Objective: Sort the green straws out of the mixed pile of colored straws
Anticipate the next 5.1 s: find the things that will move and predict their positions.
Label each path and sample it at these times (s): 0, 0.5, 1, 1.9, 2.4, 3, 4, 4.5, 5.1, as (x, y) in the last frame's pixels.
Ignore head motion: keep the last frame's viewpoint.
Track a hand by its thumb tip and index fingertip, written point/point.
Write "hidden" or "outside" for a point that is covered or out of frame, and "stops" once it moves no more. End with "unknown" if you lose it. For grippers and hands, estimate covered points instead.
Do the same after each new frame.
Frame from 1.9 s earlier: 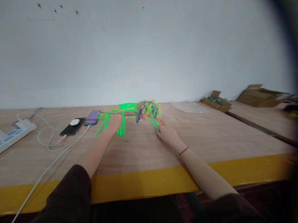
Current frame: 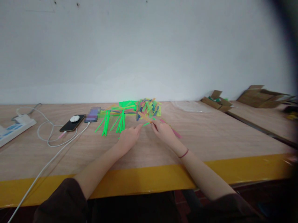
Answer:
green straw: (140, 128) (139, 128) (139, 126) (114, 124) hidden hidden hidden hidden hidden
flat orange blade: (149, 120) (150, 121) (149, 117) (118, 111) hidden hidden hidden hidden hidden
green straw: (160, 122) (160, 122) (160, 122) (160, 122) (160, 122) (158, 124) (134, 127) (134, 126) (135, 131)
left hand: (140, 129)/(142, 124) (138, 129)/(141, 125) (141, 128)/(142, 123) (118, 118)/(118, 119) (119, 119)/(118, 116) (134, 126)/(135, 126) (136, 121)/(138, 122) (137, 125)/(139, 123) (140, 129)/(143, 126)
right hand: (153, 124)/(151, 124) (151, 126)/(149, 123) (154, 122)/(151, 120) (154, 124)/(152, 122) (163, 127)/(165, 129) (161, 127)/(161, 124) (154, 125)/(155, 128) (171, 127)/(171, 130) (157, 123)/(155, 126)

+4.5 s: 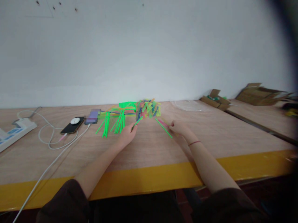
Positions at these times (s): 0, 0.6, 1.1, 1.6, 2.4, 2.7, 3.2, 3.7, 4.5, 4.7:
green straw: (134, 126) (136, 130) (136, 131) (137, 131) (137, 129) (136, 125) (116, 123) hidden hidden hidden
flat yellow-orange blade: hidden (153, 121) (147, 123) (147, 122) (147, 121) (151, 118) (119, 110) hidden hidden hidden
green straw: (164, 129) (164, 129) (164, 129) (164, 129) (164, 129) (163, 128) (161, 127) (160, 127) (136, 127) (134, 123)
left hand: (137, 125)/(139, 124) (140, 130)/(143, 127) (140, 131)/(142, 128) (140, 131)/(142, 128) (140, 130)/(143, 126) (137, 126)/(138, 126) (119, 118)/(119, 120) (118, 119)/(118, 117) (139, 123)/(143, 127) (136, 124)/(138, 123)
right hand: (170, 127)/(171, 129) (156, 123)/(155, 126) (150, 128)/(146, 130) (150, 128)/(146, 129) (151, 127)/(146, 128) (153, 121)/(153, 118) (150, 128)/(150, 122) (162, 129)/(165, 130) (144, 130)/(144, 134) (163, 126)/(166, 126)

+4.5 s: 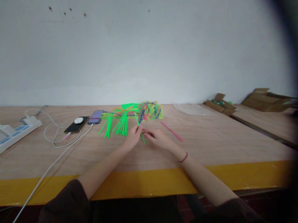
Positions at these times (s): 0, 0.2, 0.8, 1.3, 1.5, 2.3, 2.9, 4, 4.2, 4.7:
green straw: (140, 128) (137, 125) (139, 132) (140, 131) (140, 131) (139, 131) (113, 116) hidden hidden hidden
flat pink blade: (172, 131) (167, 127) (152, 125) (151, 124) (151, 125) (151, 124) (117, 101) (113, 109) stops
left hand: (142, 125)/(145, 129) (139, 126)/(140, 125) (141, 133)/(144, 129) (141, 133)/(145, 129) (141, 133)/(145, 129) (141, 132)/(144, 128) (114, 115)/(116, 116) (134, 130)/(135, 125) (145, 151)/(146, 141) (144, 149)/(144, 140)
right hand: (147, 132)/(146, 136) (166, 129)/(168, 129) (158, 128)/(157, 130) (153, 128)/(150, 131) (153, 129)/(150, 131) (151, 130)/(149, 133) (152, 129)/(153, 125) (147, 136)/(147, 132) (146, 137)/(145, 131) (147, 136)/(145, 131)

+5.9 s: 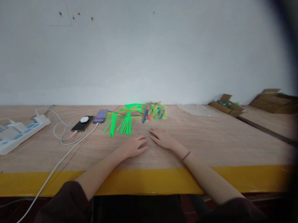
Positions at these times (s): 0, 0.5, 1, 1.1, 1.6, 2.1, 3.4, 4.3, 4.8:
green straw: hidden (123, 124) (148, 126) (151, 129) (158, 133) stops
flat orange blade: hidden hidden (175, 110) (181, 105) (185, 120) (178, 126) stops
green straw: hidden hidden hidden hidden hidden (124, 122) (157, 137) stops
green straw: hidden hidden hidden hidden hidden hidden hidden (150, 125) (144, 133)
flat yellow blade: hidden hidden hidden hidden hidden hidden hidden (170, 108) (196, 124)
left hand: (147, 145)/(148, 140) (127, 119)/(126, 121) (146, 127)/(147, 127) (149, 131)/(151, 130) (160, 131)/(160, 131) (127, 115)/(125, 116) (154, 128)/(152, 126) (152, 125)/(153, 124) (145, 131)/(146, 131)
right hand: (151, 137)/(149, 131) (151, 136)/(149, 132) (161, 119)/(158, 127) (163, 121)/(165, 128) (180, 126)/(179, 123) (172, 127)/(173, 130) (175, 126)/(175, 129) (163, 117)/(165, 123) (190, 124)/(189, 125)

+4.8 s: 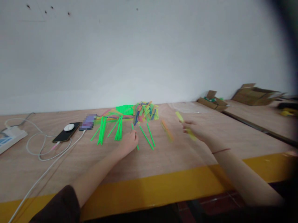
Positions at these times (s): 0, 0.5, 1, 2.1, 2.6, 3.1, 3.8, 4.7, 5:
green straw: (136, 137) (149, 136) hidden hidden hidden hidden hidden hidden hidden
flat yellow blade: (185, 125) (167, 126) (168, 128) (168, 128) (168, 128) (168, 128) (168, 128) (168, 128) hidden
green straw: hidden hidden (116, 129) (143, 130) (145, 135) hidden hidden hidden hidden
flat orange blade: hidden hidden hidden (166, 117) (173, 129) hidden hidden hidden hidden
green straw: hidden hidden hidden hidden hidden (122, 129) (144, 124) (143, 135) (148, 136)
flat green blade: hidden hidden hidden hidden hidden hidden (164, 119) (175, 129) (172, 129)
left hand: (136, 135)/(137, 134) (153, 137)/(151, 135) (120, 124)/(116, 125) (140, 133)/(142, 132) (148, 133)/(147, 132) (124, 124)/(122, 124) (142, 125)/(141, 124) (147, 135)/(146, 135) (157, 149)/(152, 134)
right hand: (180, 123)/(180, 124) (164, 126)/(166, 128) (164, 126)/(165, 127) (166, 118)/(169, 121) (169, 126)/(170, 127) (167, 126)/(168, 129) (160, 116)/(160, 121) (171, 125)/(171, 127) (163, 126)/(168, 126)

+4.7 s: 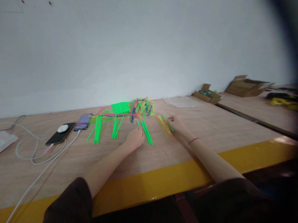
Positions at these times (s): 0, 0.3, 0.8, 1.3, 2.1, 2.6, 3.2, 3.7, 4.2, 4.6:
green straw: hidden hidden (120, 125) (135, 121) (142, 133) (144, 130) hidden hidden hidden hidden
flat pinkish-orange blade: hidden hidden hidden (156, 114) (160, 121) (154, 122) (154, 122) (154, 122) (154, 122) hidden
green straw: hidden hidden hidden hidden hidden hidden (113, 127) (137, 121) (142, 131) (144, 131)
flat green blade: hidden hidden hidden hidden hidden hidden hidden (159, 107) (165, 123) (160, 120)
left hand: (143, 131)/(142, 131) (154, 144)/(149, 130) (143, 129)/(139, 123) (133, 123)/(132, 122) (145, 130)/(143, 129) (156, 142)/(146, 125) (115, 123)/(113, 124) (134, 124)/(134, 125) (144, 128)/(144, 128) (154, 138)/(144, 127)
right hand: (167, 120)/(167, 122) (159, 121)/(164, 121) (155, 123)/(158, 118) (154, 110)/(153, 115) (157, 119)/(159, 122) (156, 122)/(158, 119) (156, 121)/(159, 119) (155, 107)/(159, 111) (160, 120)/(161, 120) (155, 123)/(160, 119)

